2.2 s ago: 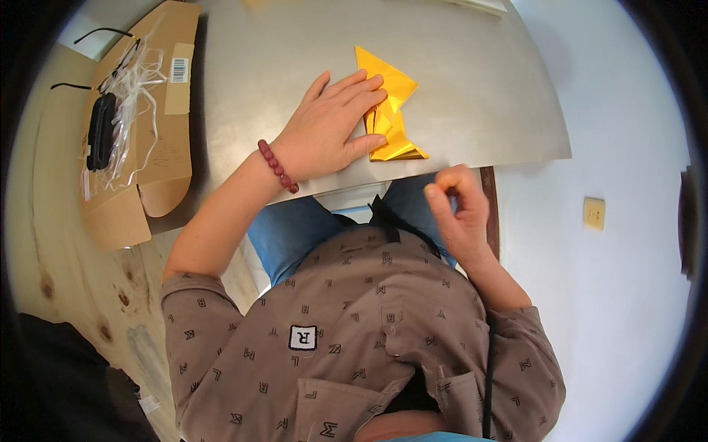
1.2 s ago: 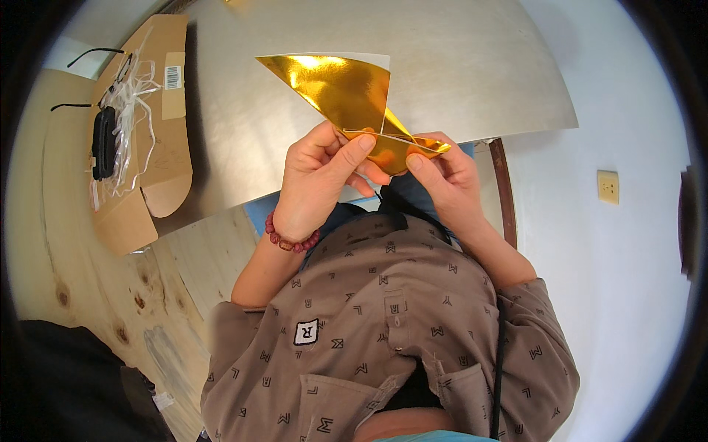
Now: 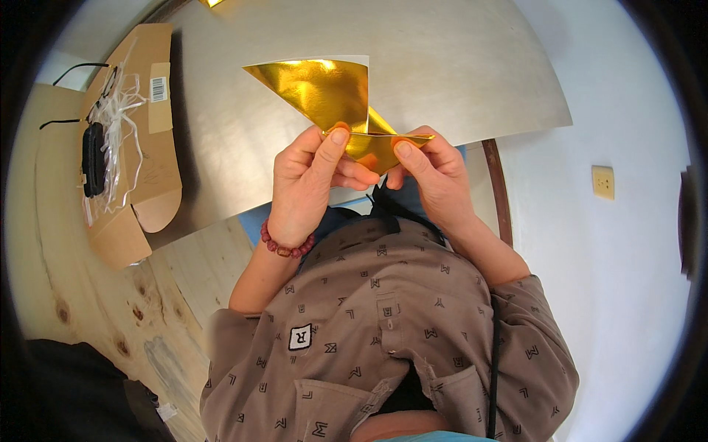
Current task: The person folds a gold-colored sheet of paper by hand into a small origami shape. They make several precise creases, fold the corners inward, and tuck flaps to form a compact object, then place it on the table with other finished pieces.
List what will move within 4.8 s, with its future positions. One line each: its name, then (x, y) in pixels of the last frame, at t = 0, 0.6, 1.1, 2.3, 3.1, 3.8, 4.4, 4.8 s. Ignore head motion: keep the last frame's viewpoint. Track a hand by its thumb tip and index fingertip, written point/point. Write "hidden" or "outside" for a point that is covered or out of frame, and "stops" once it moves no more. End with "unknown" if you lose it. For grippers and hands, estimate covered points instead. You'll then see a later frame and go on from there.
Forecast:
folded gold foil paper: (345, 113) (346, 115) (361, 111) (344, 114) (352, 115) (371, 174) (332, 154) (356, 180)
left hand: (335, 129)/(354, 140) (338, 129)/(353, 146) (354, 132)/(363, 143) (341, 128)/(350, 147) (340, 124)/(344, 148) (351, 171)/(336, 165) (312, 125)/(316, 129) (332, 187)/(335, 151)
right hand: (399, 143)/(391, 149) (402, 140)/(397, 148) (415, 138)/(407, 148) (426, 130)/(403, 143) (396, 159)/(391, 158) (388, 153)/(385, 137) (389, 171)/(355, 149) (384, 131)/(378, 122)

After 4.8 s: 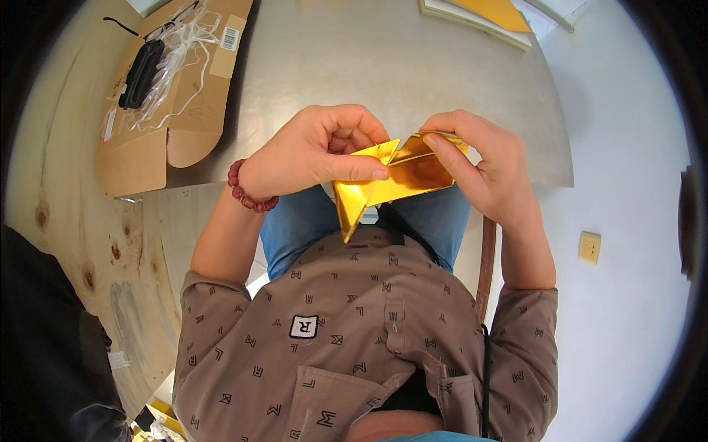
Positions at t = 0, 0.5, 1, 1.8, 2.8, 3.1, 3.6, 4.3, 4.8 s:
left hand: (375, 174)/(385, 147) (364, 160)/(376, 136) (377, 166)/(382, 139) (376, 157)/(370, 153) (381, 155)/(382, 142) (376, 152)/(377, 141) (379, 148)/(379, 142) (379, 156)/(377, 157) (378, 155)/(373, 156)
right hand: (434, 142)/(431, 133) (442, 171)/(437, 151) (414, 167)/(407, 145) (402, 160)/(403, 149) (405, 159)/(405, 147) (405, 155)/(409, 145) (409, 157)/(426, 146) (399, 167)/(400, 156) (398, 158)/(397, 149)

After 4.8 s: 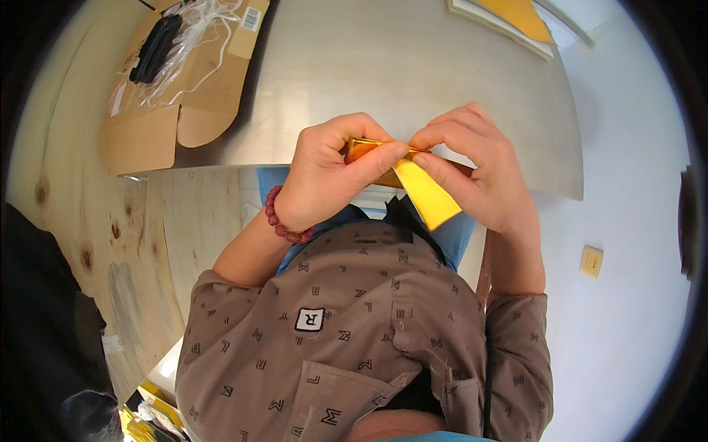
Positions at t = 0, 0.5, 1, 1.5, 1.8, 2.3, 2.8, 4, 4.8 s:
folded gold foil paper: (407, 172) (402, 170) (403, 171) (400, 168) (400, 168) (401, 163) (402, 164) (392, 151) (393, 156)
left hand: (401, 151)/(395, 151) (384, 149)/(378, 154) (383, 143)/(374, 160) (353, 124)/(372, 142) (365, 128)/(367, 141) (367, 138)/(355, 151) (390, 134)/(391, 136) (379, 131)/(379, 129) (368, 134)/(372, 131)
right hand: (420, 156)/(420, 147) (423, 156)/(421, 152) (419, 161)/(420, 157) (422, 158)/(424, 161) (417, 156)/(420, 158) (417, 149)/(420, 151) (408, 148)/(410, 148) (416, 146)/(416, 142) (415, 148)/(422, 141)

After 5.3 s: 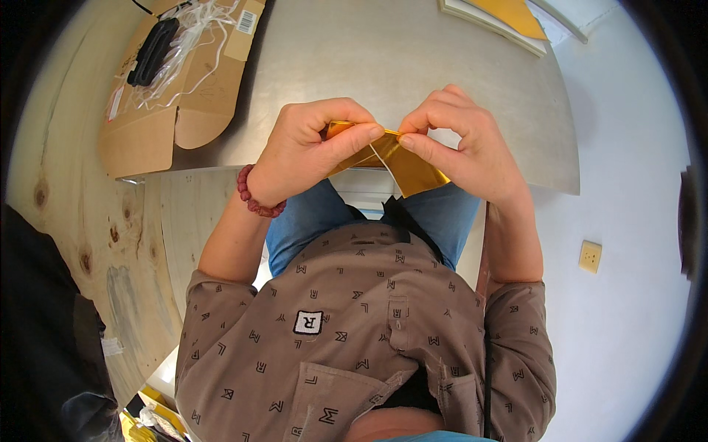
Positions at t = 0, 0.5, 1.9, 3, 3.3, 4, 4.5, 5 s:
left hand: (370, 134)/(372, 133) (371, 127)/(372, 127) (373, 132)/(379, 131) (371, 133)/(369, 137) (376, 132)/(378, 135) (376, 138)/(373, 140) (377, 136)/(373, 136) (360, 113)/(349, 130)

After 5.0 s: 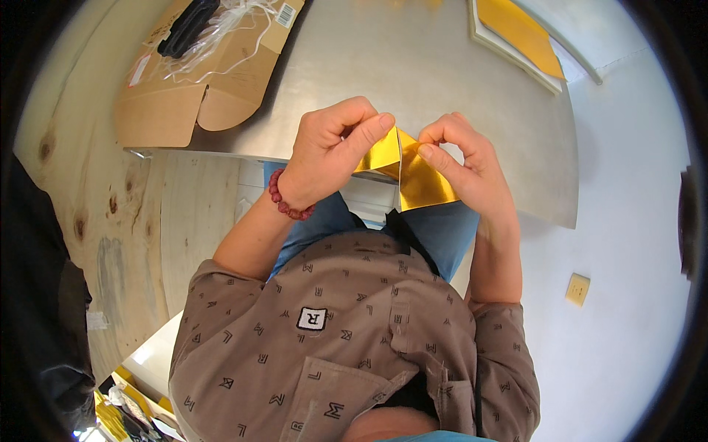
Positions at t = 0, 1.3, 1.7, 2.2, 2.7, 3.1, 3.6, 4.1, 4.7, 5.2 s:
folded gold foil paper: (405, 166) (410, 167) (417, 157) (410, 144) (400, 124) (399, 123) (397, 129) (403, 123) (405, 105) (404, 108)
left hand: (389, 124)/(374, 138) (393, 156)/(377, 182) (410, 140)/(414, 139) (401, 117)/(403, 121) (383, 101)/(391, 113) (384, 118)/(389, 125) (385, 116)/(387, 128) (390, 132)/(385, 136) (387, 146)/(389, 140) (394, 143)/(384, 136)
right hand: (422, 150)/(423, 150) (417, 135)/(412, 147) (423, 124)/(417, 132) (415, 155)/(421, 161) (415, 150)/(417, 156) (417, 151)/(412, 144) (420, 161)/(408, 141) (426, 156)/(414, 141) (426, 152)/(418, 140) (423, 147)/(419, 138)

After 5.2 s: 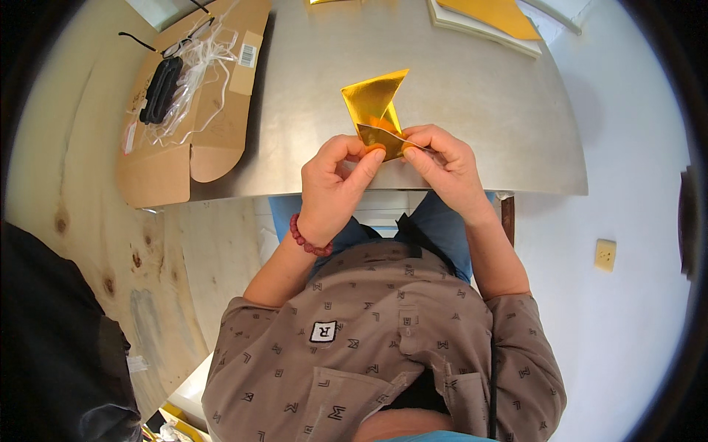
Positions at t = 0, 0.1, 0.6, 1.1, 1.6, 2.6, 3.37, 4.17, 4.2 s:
folded gold foil paper: (378, 117) (376, 117) (372, 76) (364, 24) (364, 35) (367, 43) (369, 42) (374, 37) (374, 37)
left hand: (377, 155)/(367, 150) (375, 154)/(363, 145) (368, 94)/(374, 87) (362, 31)/(368, 32) (361, 39)/(370, 45) (362, 47)/(375, 52) (365, 46)/(377, 52) (372, 44)/(383, 50) (373, 44)/(383, 50)
right hand: (407, 152)/(401, 143) (406, 151)/(401, 140) (398, 98)/(394, 88) (388, 32)/(383, 31) (392, 37)/(388, 42) (397, 33)/(401, 47) (403, 31)/(401, 45) (395, 45)/(390, 47) (395, 45)/(390, 46)

